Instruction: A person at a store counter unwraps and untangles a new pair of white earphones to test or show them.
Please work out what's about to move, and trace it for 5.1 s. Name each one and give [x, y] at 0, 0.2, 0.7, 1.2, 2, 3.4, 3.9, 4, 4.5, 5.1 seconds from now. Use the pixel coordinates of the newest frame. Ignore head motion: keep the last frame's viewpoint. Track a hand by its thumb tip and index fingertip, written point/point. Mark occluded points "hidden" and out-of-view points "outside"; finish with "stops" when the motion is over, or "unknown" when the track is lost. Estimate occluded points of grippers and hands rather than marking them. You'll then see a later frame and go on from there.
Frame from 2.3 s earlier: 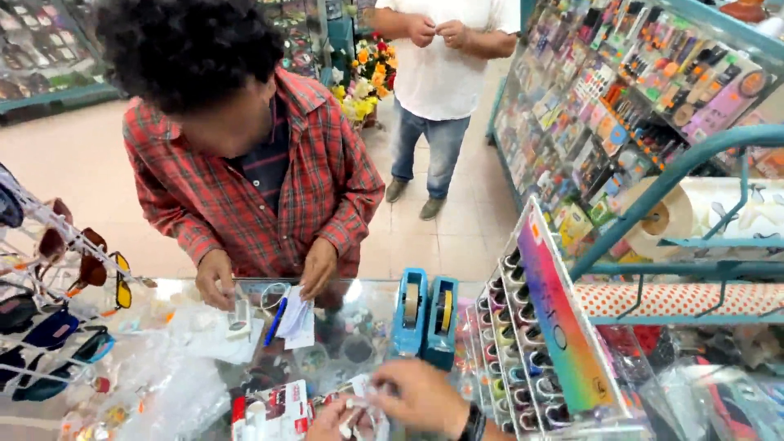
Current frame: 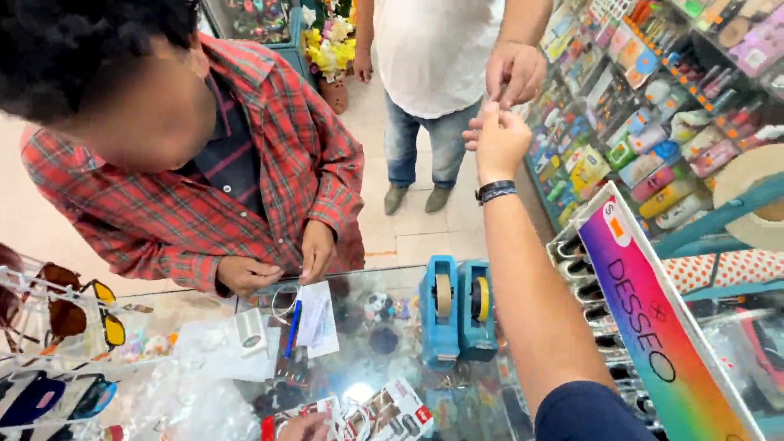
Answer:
small round silver coin-like disc: [494, 104] [482, 150] [428, 361] [444, 417] [442, 427] [480, 97] [492, 86] [492, 81] hidden hidden
red and white earphone package: [300, 421] [300, 421] [300, 421] [300, 421] [300, 421] [300, 421] [300, 421] [300, 421] [300, 421] [311, 440]
left hand: [327, 426]/[327, 414] [333, 382]/[341, 375] [415, 374]/[428, 349] [428, 432]/[440, 402] outside/[424, 415] [312, 434]/[313, 429] unknown
right hand: [491, 105]/[478, 118] [478, 139]/[465, 148] [439, 364]/[438, 398] [458, 433]/[469, 409] [461, 430]/[461, 405] [481, 103]/[478, 115] [494, 85]/[496, 95] [494, 81]/[496, 91] [519, 157]/[499, 153] [357, 417]/[368, 399]

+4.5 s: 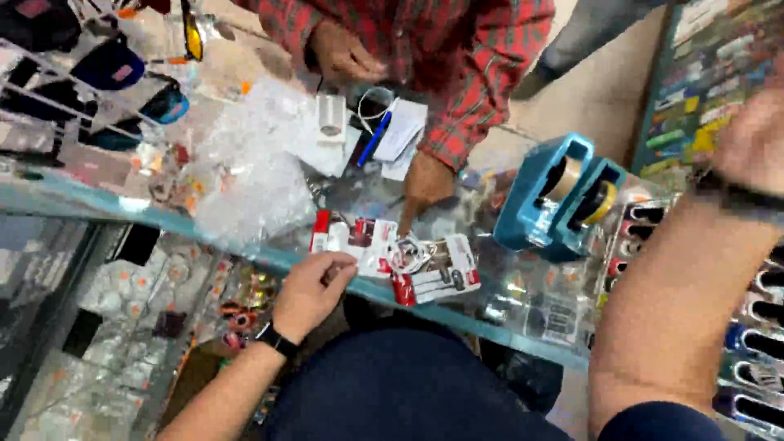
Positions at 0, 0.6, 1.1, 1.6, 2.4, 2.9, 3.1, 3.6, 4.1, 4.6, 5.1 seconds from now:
coiled white earphones: [408, 255] [407, 248] [417, 257] [534, 270] [445, 271] [405, 272] [406, 245] [355, 198] [332, 200] [354, 208] [358, 220]
red and white earphone package: [354, 243] [364, 252] [358, 249] [357, 274] [402, 297] [372, 293] [368, 275] [294, 280] [332, 232] [355, 231] [358, 239]
left hand: [353, 268]/[357, 264] [368, 289]/[376, 220] [387, 280]/[383, 218] [388, 299]/[378, 219] [424, 353]/[412, 253] [411, 320]/[379, 231] [415, 307]/[363, 215] [317, 320]/[277, 193] [381, 256]/[289, 175] [402, 242]/[325, 164] [405, 248]/[336, 167]
right hand: outside/[775, 31] [409, 252]/[422, 243] [432, 252]/[435, 244] [581, 282]/[569, 271] [425, 284]/[417, 288] [425, 270]/[418, 252] [429, 246]/[431, 222] [389, 219]/[375, 176] [354, 209]/[339, 172] [377, 239]/[361, 230] [385, 256]/[373, 244]

